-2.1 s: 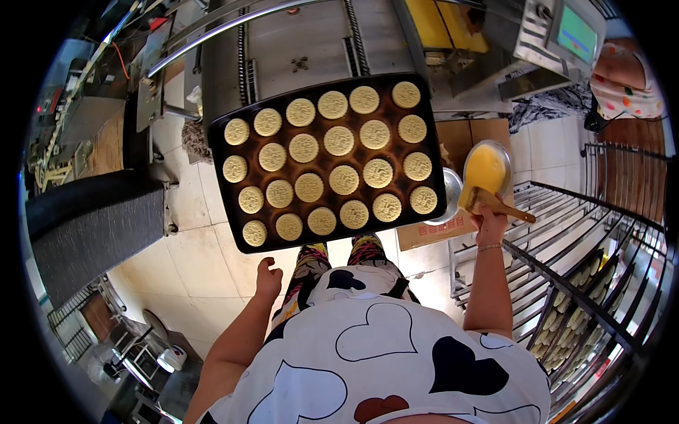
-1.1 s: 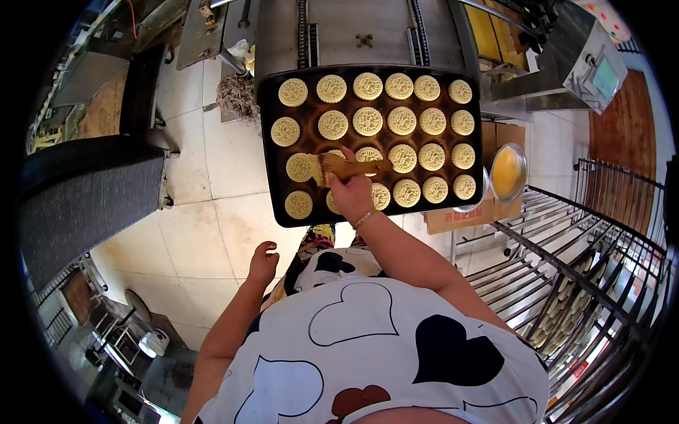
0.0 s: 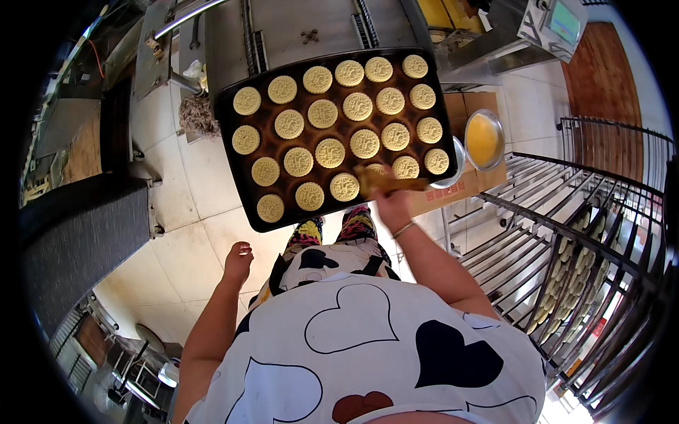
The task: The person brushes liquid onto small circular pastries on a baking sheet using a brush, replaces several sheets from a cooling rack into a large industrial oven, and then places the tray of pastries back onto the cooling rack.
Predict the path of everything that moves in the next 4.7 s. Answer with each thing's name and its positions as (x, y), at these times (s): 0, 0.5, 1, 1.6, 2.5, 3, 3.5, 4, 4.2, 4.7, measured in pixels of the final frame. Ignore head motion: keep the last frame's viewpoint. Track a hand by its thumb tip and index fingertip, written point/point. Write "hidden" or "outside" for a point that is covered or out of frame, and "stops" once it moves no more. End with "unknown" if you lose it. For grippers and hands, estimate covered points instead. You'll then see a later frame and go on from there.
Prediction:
wooden pastry brush: (386, 183) (428, 165) (290, 197) (290, 206) (414, 96) (420, 70) (441, 182) (455, 174) (324, 81) (324, 81)
black baking tray of round pastries: (344, 132) (344, 132) (344, 132) (344, 132) (342, 133) (337, 134) (329, 136) (324, 130) (323, 135) (344, 134)
left hand: (251, 255)/(248, 246) (252, 266)/(249, 257) (256, 283)/(253, 275) (263, 270)/(259, 263) (243, 215)/(238, 206) (236, 219)/(230, 211) (231, 221)/(225, 212) (229, 216)/(224, 207) (228, 218)/(224, 212) (222, 193)/(233, 200)
right hand: (383, 187)/(388, 177) (412, 170)/(421, 159) (262, 213)/(242, 189) (261, 206)/(264, 196) (418, 103)/(420, 102) (433, 72)/(432, 65) (448, 176)/(444, 163) (469, 170)/(458, 170) (453, 176)/(439, 178) (461, 141)/(450, 149)

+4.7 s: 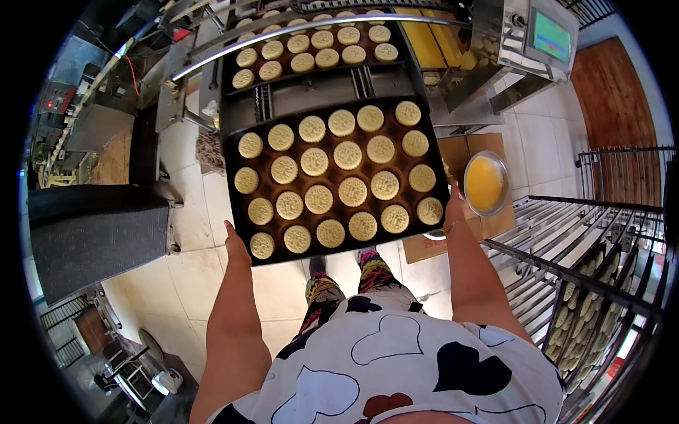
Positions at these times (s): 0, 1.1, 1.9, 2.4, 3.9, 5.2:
black baking tray of round pastries: (334, 177) (360, 249) (430, 225) (433, 213) hidden hidden
left hand: (225, 221)/(237, 230) (291, 157)/(300, 165) (371, 144)/(376, 131) (264, 194)/(269, 183) (233, 178)/(235, 177) (234, 176)/(237, 171)
right hand: (455, 184)/(447, 193) (394, 364)/(380, 353) (432, 306)/(437, 291) (388, 211)/(397, 202) (428, 71)/(451, 54) (443, 74)/(466, 54)

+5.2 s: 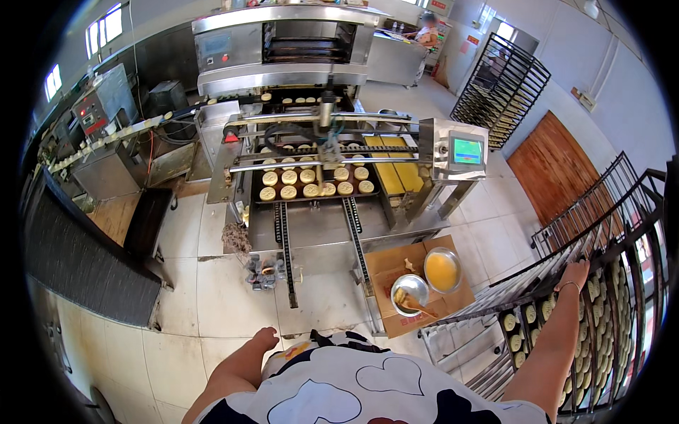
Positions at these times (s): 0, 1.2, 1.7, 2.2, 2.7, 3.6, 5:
left hand: (277, 340)/(275, 333) (280, 348)/(281, 340) (282, 353)/(280, 344) (282, 354)/(279, 346) (279, 358)/(277, 349) (281, 352)/(279, 342) (283, 347)/(283, 339)

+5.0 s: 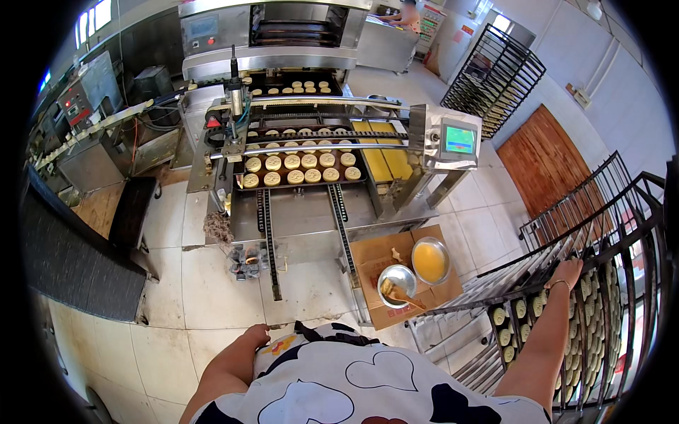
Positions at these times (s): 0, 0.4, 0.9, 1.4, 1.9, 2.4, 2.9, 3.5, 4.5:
left hand: (268, 339)/(268, 330) (266, 344)/(265, 332) (267, 343)/(264, 333) (268, 341)/(267, 331) (269, 344)/(268, 338) (252, 355)/(252, 355) (259, 349)/(260, 347) (261, 356)/(259, 352) (262, 350)/(260, 344)

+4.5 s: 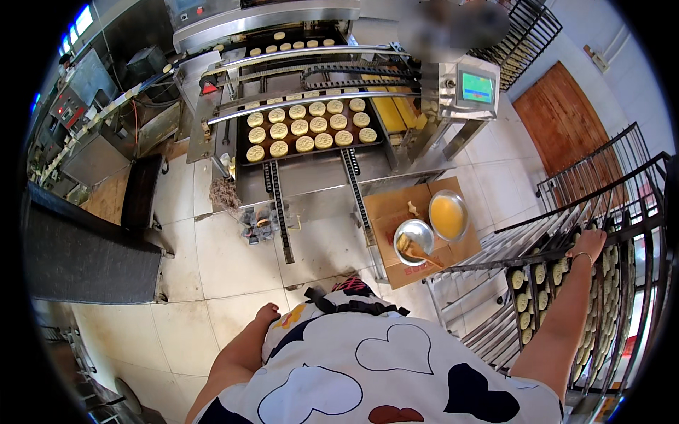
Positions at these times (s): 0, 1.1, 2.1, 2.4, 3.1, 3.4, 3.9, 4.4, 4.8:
wooden pastry brush: (416, 251) (416, 251) (425, 241) (466, 218) (454, 224) (454, 228) (325, 170) (344, 164) (349, 160)
black baking tray of round pastries: (308, 120) (323, 192) (331, 211) (332, 210) (327, 214) (322, 216) (328, 219) stops
left hand: (279, 315)/(276, 309) (316, 250)/(315, 250) (309, 281)/(310, 280) (309, 280)/(311, 279) (308, 282)/(309, 281) (317, 283)/(318, 284) (275, 315)/(272, 314) (253, 323)/(252, 323) (254, 323)/(253, 322)
right hand: (571, 253)/(586, 247) (435, 262)/(441, 262) (420, 245)/(419, 238) (459, 223)/(462, 218) (447, 227)/(449, 223) (448, 236)/(451, 228) (322, 177)/(327, 167) (338, 173)/(343, 169) (348, 168)/(354, 171)

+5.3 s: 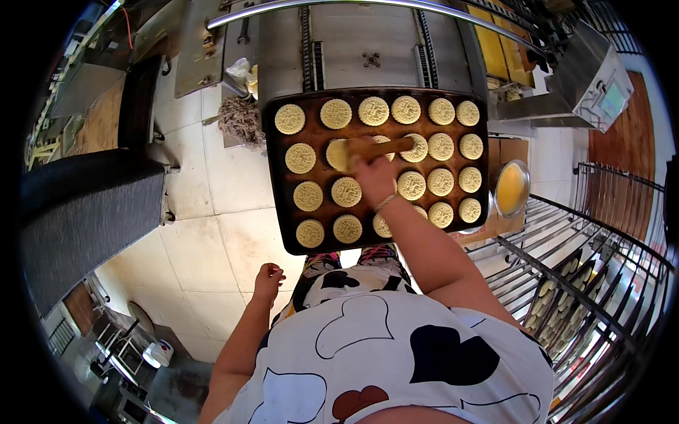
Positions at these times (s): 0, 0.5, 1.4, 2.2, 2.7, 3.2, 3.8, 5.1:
wooden pastry brush: (370, 149) (412, 149) (530, 195) (509, 204) (489, 207) (474, 185) (456, 174) (498, 209)
left hand: (281, 273)/(279, 270) (294, 275)/(291, 271) (341, 281)/(335, 273) (353, 280)/(347, 271) (326, 287)/(321, 279) (295, 298)/(289, 290) (286, 297)/(279, 289) (290, 294)/(284, 284)
right hand: (362, 155)/(367, 148) (407, 156)/(410, 143) (523, 191)/(525, 188) (502, 204)/(511, 198) (480, 210)/(492, 194) (459, 184)/(467, 176) (439, 178)/(449, 173) (484, 211)/(491, 204)

